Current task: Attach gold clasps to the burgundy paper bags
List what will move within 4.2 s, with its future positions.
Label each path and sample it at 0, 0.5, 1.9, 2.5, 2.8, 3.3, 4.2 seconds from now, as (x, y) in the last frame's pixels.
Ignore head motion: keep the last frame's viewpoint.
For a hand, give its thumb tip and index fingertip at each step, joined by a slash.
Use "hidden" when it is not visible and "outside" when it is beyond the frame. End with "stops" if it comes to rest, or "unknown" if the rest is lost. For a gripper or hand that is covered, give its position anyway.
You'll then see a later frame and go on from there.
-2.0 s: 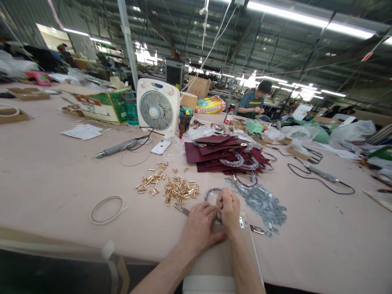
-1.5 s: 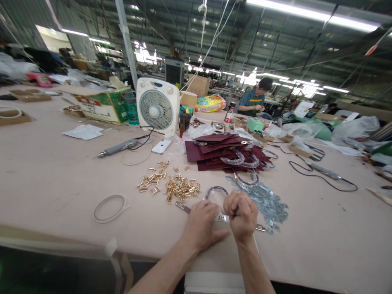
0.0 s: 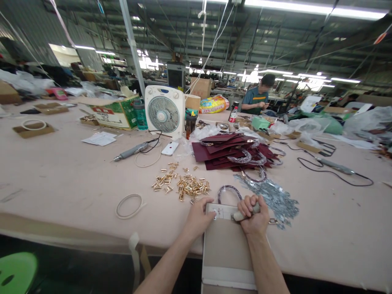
burgundy bag panel with beige backing: (232, 249) (240, 247) stops
gray wrapped pressing tool: (246, 212) (231, 214) (220, 208) (228, 205) (224, 201) (217, 207) (224, 209)
left hand: (213, 215)/(214, 200) (213, 215)/(217, 205) (215, 214)/(221, 210) (222, 227)/(221, 206) (222, 227)/(221, 206) (222, 225)/(220, 213) (222, 233)/(218, 210)
right hand: (260, 196)/(254, 206) (245, 200)/(238, 213) (222, 194)/(218, 206) (243, 191)/(235, 200) (233, 183)/(226, 191) (217, 190)/(215, 204) (231, 195)/(227, 209)

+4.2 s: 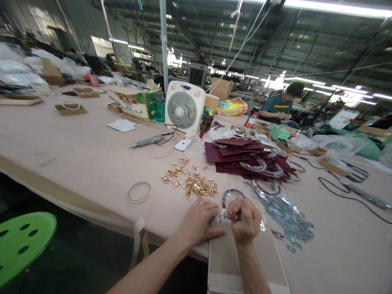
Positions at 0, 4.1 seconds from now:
long cream tape strip: (138, 235) (145, 262)
left hand: (225, 238)/(224, 214) (137, 232)/(148, 244)
right hand: (244, 201)/(237, 215) (178, 268)/(180, 233)

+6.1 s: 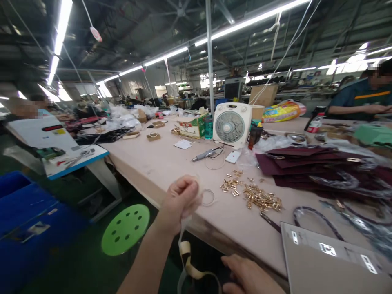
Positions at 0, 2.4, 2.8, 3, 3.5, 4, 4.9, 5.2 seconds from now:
long cream tape strip: (183, 233) (273, 253) (282, 257) (282, 258) (281, 256) (280, 257) (272, 254) (275, 254)
left hand: (197, 186)/(200, 189) (280, 244)/(274, 258) (291, 251)/(285, 263) (290, 249)/(283, 262) (288, 248)/(283, 260) (287, 252)/(281, 243) (273, 266)/(279, 240) (274, 259)/(285, 251)

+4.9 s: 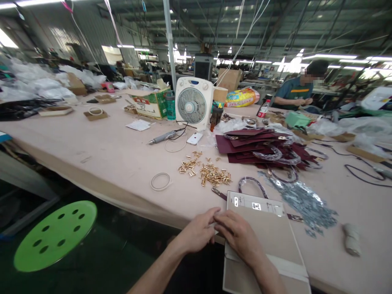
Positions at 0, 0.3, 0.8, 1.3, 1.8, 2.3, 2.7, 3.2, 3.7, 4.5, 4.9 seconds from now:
long cream tape strip: (214, 224) (216, 224) (219, 227) (213, 228) (218, 224) (217, 225) (217, 224) (217, 223) (216, 233) (224, 229) (227, 234)
left hand: (213, 234)/(222, 210) (214, 229)/(224, 219) (219, 226)/(219, 236) (220, 220)/(220, 226) (225, 217)/(221, 224) (222, 217)/(221, 224) (223, 216)/(222, 223) (223, 215)/(223, 221) (223, 227)/(224, 207) (224, 231)/(232, 221) (229, 231)/(231, 243)
right hand: (219, 226)/(212, 221) (222, 227)/(216, 227) (224, 227)/(220, 229) (229, 239)/(223, 241) (268, 200)/(266, 204) (258, 199)/(257, 204) (258, 199)/(256, 204) (256, 198)/(252, 194) (262, 195)/(259, 191) (232, 232)/(227, 234) (235, 234)/(231, 236)

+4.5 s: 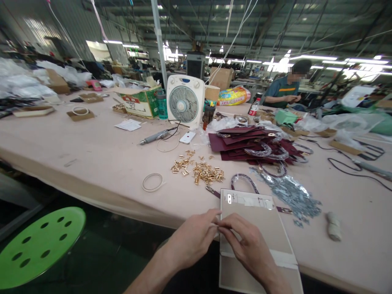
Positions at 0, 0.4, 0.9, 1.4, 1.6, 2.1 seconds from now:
long cream tape strip: (216, 225) (218, 231) (201, 226) (207, 221) stops
left hand: (216, 227)/(224, 217) (221, 227)/(223, 238) (214, 213)/(211, 222) (209, 214)/(208, 221) stops
right hand: (223, 228)/(219, 231) (226, 230)/(222, 232) (230, 257)/(226, 260) (234, 194)/(233, 198) (231, 194)/(229, 198) (229, 191)/(226, 188)

